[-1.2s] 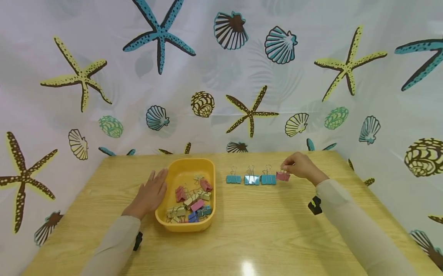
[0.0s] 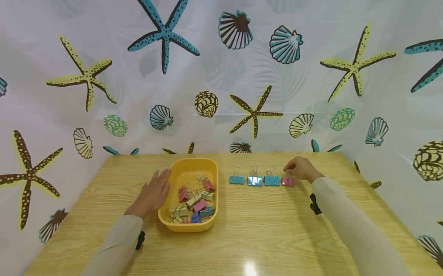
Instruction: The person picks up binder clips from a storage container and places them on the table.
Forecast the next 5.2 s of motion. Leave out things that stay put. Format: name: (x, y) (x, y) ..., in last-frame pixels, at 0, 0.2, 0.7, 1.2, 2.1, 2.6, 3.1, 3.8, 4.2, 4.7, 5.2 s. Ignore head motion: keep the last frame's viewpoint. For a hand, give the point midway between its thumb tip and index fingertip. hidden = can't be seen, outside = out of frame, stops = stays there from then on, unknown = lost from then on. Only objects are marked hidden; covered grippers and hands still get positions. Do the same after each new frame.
right hand: (284, 170) (284, 169) (283, 169) (272, 160) (185, 164) (187, 179) (190, 180) (194, 180) (189, 176) (186, 177) (185, 175)

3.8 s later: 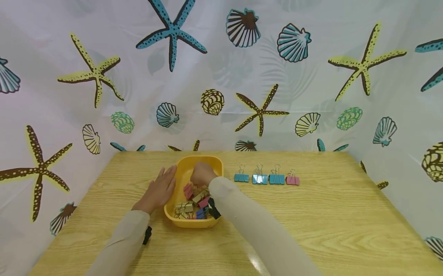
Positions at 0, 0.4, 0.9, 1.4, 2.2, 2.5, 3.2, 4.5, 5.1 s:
pink binder clip: (188, 191) (188, 184) (188, 184) (190, 183) (189, 178) (194, 176) (229, 170) (311, 176) (310, 180)
right hand: (199, 177) (195, 173) (191, 174) (190, 172) (190, 167) (194, 165) (228, 158) (307, 163) (306, 168)

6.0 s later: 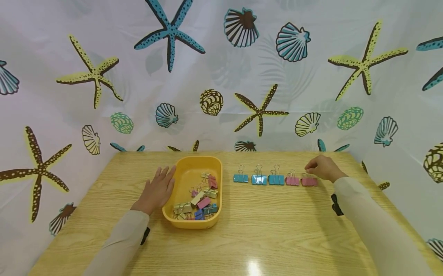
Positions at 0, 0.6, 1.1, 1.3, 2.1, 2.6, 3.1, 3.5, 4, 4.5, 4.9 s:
pink binder clip: (213, 182) (213, 182) (213, 182) (213, 182) (213, 182) (213, 182) (212, 184) (211, 183) (205, 180) (205, 177) (213, 171)
right hand: (303, 169) (303, 168) (289, 157) (268, 154) (193, 152) (202, 167) (208, 171) (208, 172) (211, 166) (213, 165) (219, 160)

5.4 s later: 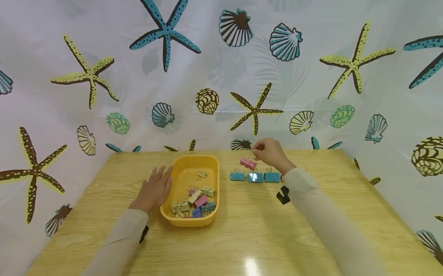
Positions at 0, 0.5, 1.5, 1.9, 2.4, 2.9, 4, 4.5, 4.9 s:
pink binder clip: (248, 163) (290, 171) (324, 179) (320, 177) stops
right hand: (251, 151) (289, 157) (318, 167) (317, 165) (315, 167) (312, 164) (314, 162) (297, 150) (257, 153)

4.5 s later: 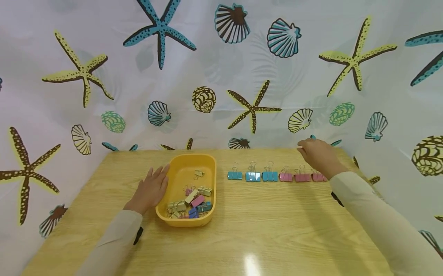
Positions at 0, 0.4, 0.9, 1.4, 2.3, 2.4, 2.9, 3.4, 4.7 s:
small yellow binder clip: (199, 173) (199, 173) (199, 173) hidden hidden hidden hidden hidden (191, 167)
right hand: (295, 149) (254, 152) (202, 155) (188, 160) (198, 166) (198, 165) (198, 167) (199, 166) (196, 160)

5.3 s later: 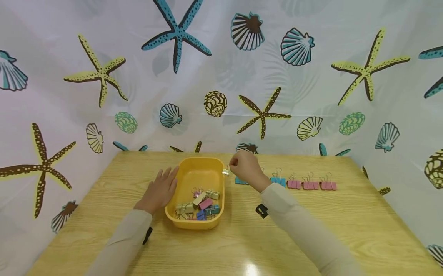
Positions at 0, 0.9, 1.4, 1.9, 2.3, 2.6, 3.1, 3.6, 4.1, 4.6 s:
small yellow binder clip: (226, 172) (246, 207) (246, 200) (244, 198) (244, 197) (243, 197) (243, 197) hidden hidden hidden
right hand: (231, 166) (247, 196) (247, 190) (245, 187) (245, 187) (245, 187) (243, 184) (201, 177) (187, 183) (194, 190)

